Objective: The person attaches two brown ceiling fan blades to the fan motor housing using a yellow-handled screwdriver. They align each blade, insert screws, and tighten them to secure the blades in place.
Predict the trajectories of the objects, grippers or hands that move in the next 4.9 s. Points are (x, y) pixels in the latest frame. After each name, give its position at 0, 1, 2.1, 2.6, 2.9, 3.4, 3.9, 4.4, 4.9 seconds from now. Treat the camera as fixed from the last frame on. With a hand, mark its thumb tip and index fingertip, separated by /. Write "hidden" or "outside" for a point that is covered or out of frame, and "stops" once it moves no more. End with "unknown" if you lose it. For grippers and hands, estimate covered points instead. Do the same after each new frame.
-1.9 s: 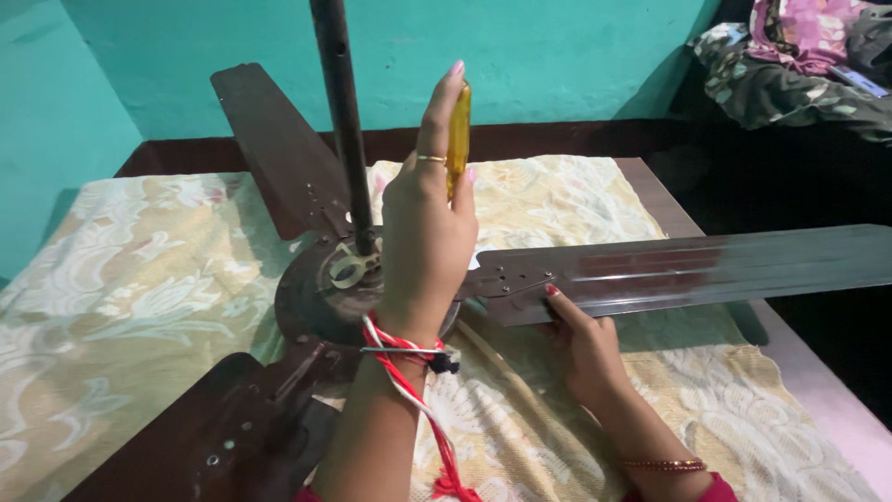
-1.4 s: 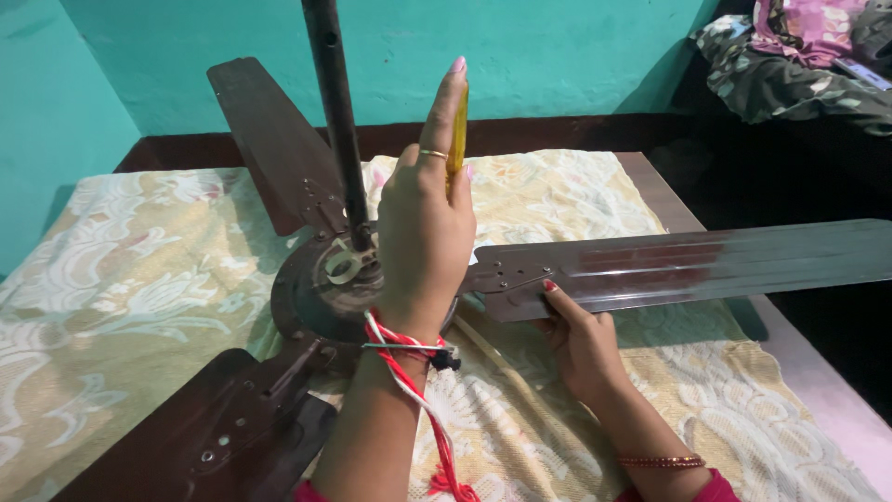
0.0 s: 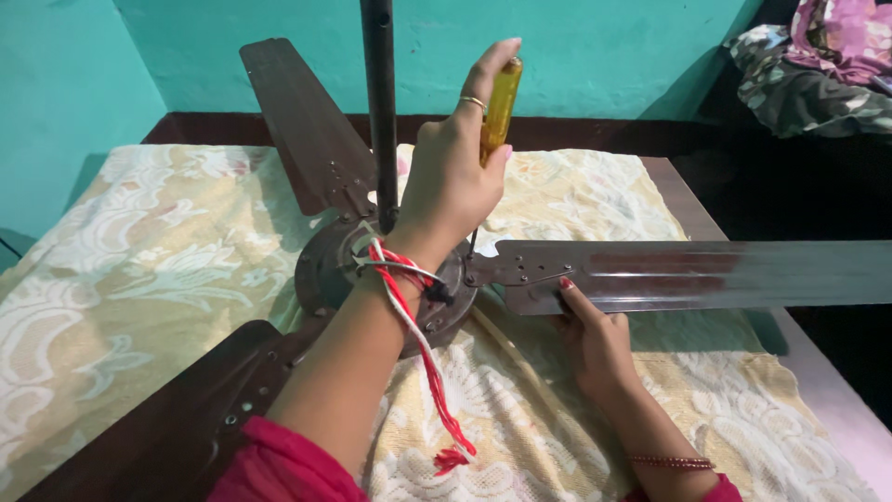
yellow-handled screwdriver: (493, 134) (485, 129) (506, 130) (483, 149) (447, 179) (413, 227) (397, 216) (359, 236) (336, 269)
brown three-blade ceiling fan: (369, 272) (367, 275) (368, 268) (361, 276) (389, 279) (385, 288) (383, 285) (378, 295) (379, 295)
left hand: (516, 144)/(503, 37) (510, 131)/(495, 47) (516, 134)/(516, 33) (504, 147)/(488, 35) (479, 175)/(442, 40) (457, 207)/(414, 89) (443, 199)/(404, 89) (440, 208)/(388, 97) (439, 227)/(379, 116)
right hand: (569, 286)/(562, 284) (568, 284)/(565, 282) (566, 280)/(559, 280) (561, 283)/(551, 278) (556, 285)/(537, 287) (551, 288)/(535, 294) (552, 290)/(535, 290) (554, 291)/(538, 289) (554, 293)/(527, 297)

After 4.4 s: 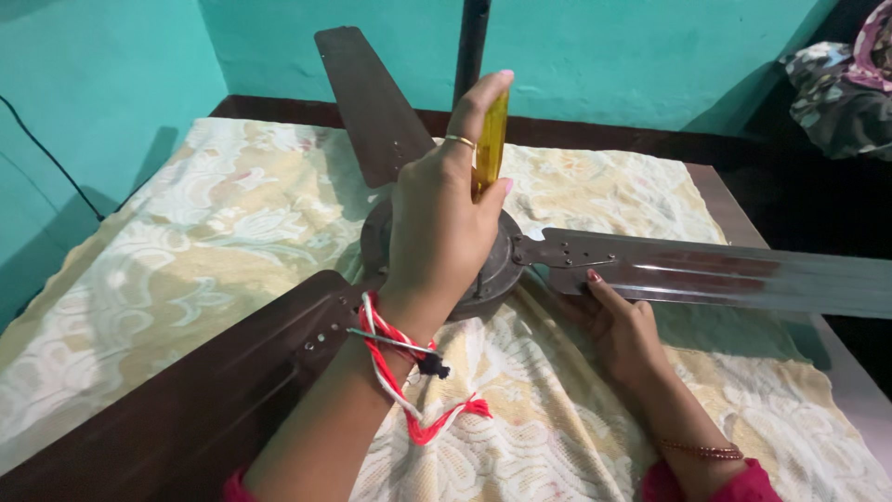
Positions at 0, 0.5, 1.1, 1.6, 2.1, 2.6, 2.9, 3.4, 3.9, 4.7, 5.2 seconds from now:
yellow-handled screwdriver: (489, 160) (480, 175) (554, 375) (489, 408) stops
brown three-blade ceiling fan: (440, 257) (442, 257) (445, 261) (445, 261) (441, 262) (457, 258) (458, 262) (451, 258) (453, 257) (448, 267) (446, 266)
left hand: (516, 175)/(497, 66) (514, 191)/(488, 82) (523, 377)/(526, 363) (482, 369)/(436, 289) (361, 363)/(320, 263) (368, 305)/(345, 217) (391, 330)/(345, 245) (381, 325)/(335, 243) (389, 330)/(338, 245) (388, 331)/(335, 246) (414, 304)/(369, 247)
right hand: (597, 279)/(581, 277) (598, 280)/(569, 284) (565, 343)/(558, 310) (570, 320)/(596, 245) (518, 327)/(547, 248) (537, 360)/(553, 294) (567, 347)/(565, 291) (565, 342)/(564, 264) (559, 322)/(563, 260) (527, 320)/(566, 259) (534, 292)/(554, 267)

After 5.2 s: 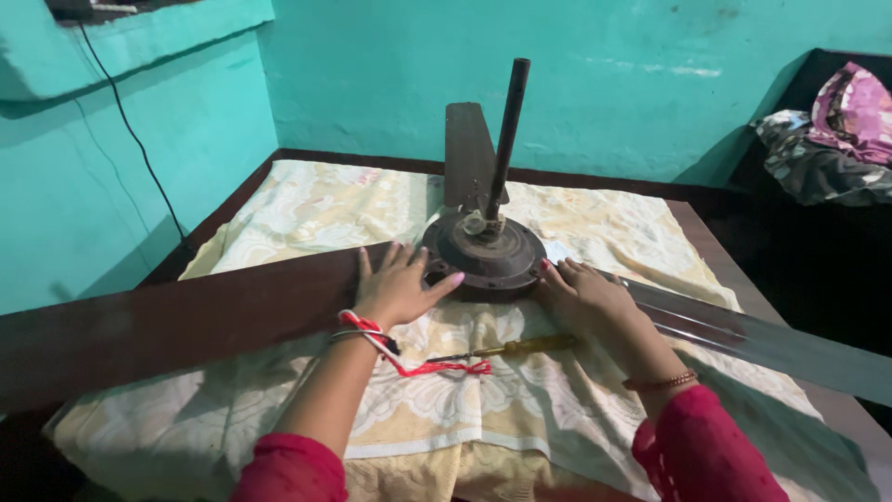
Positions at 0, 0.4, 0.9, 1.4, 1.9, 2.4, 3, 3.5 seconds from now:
left hand: (459, 282)/(421, 248) (471, 212)/(465, 267) (469, 229)/(464, 274) (476, 230)/(461, 268) (478, 232)/(462, 266) (470, 234)/(462, 267) (473, 250)/(468, 245) (475, 260)/(474, 225)
right hand: (544, 275)/(557, 264) (555, 223)/(544, 277) (527, 228)/(537, 286) (534, 230)/(528, 280) (523, 234)/(532, 286) stops

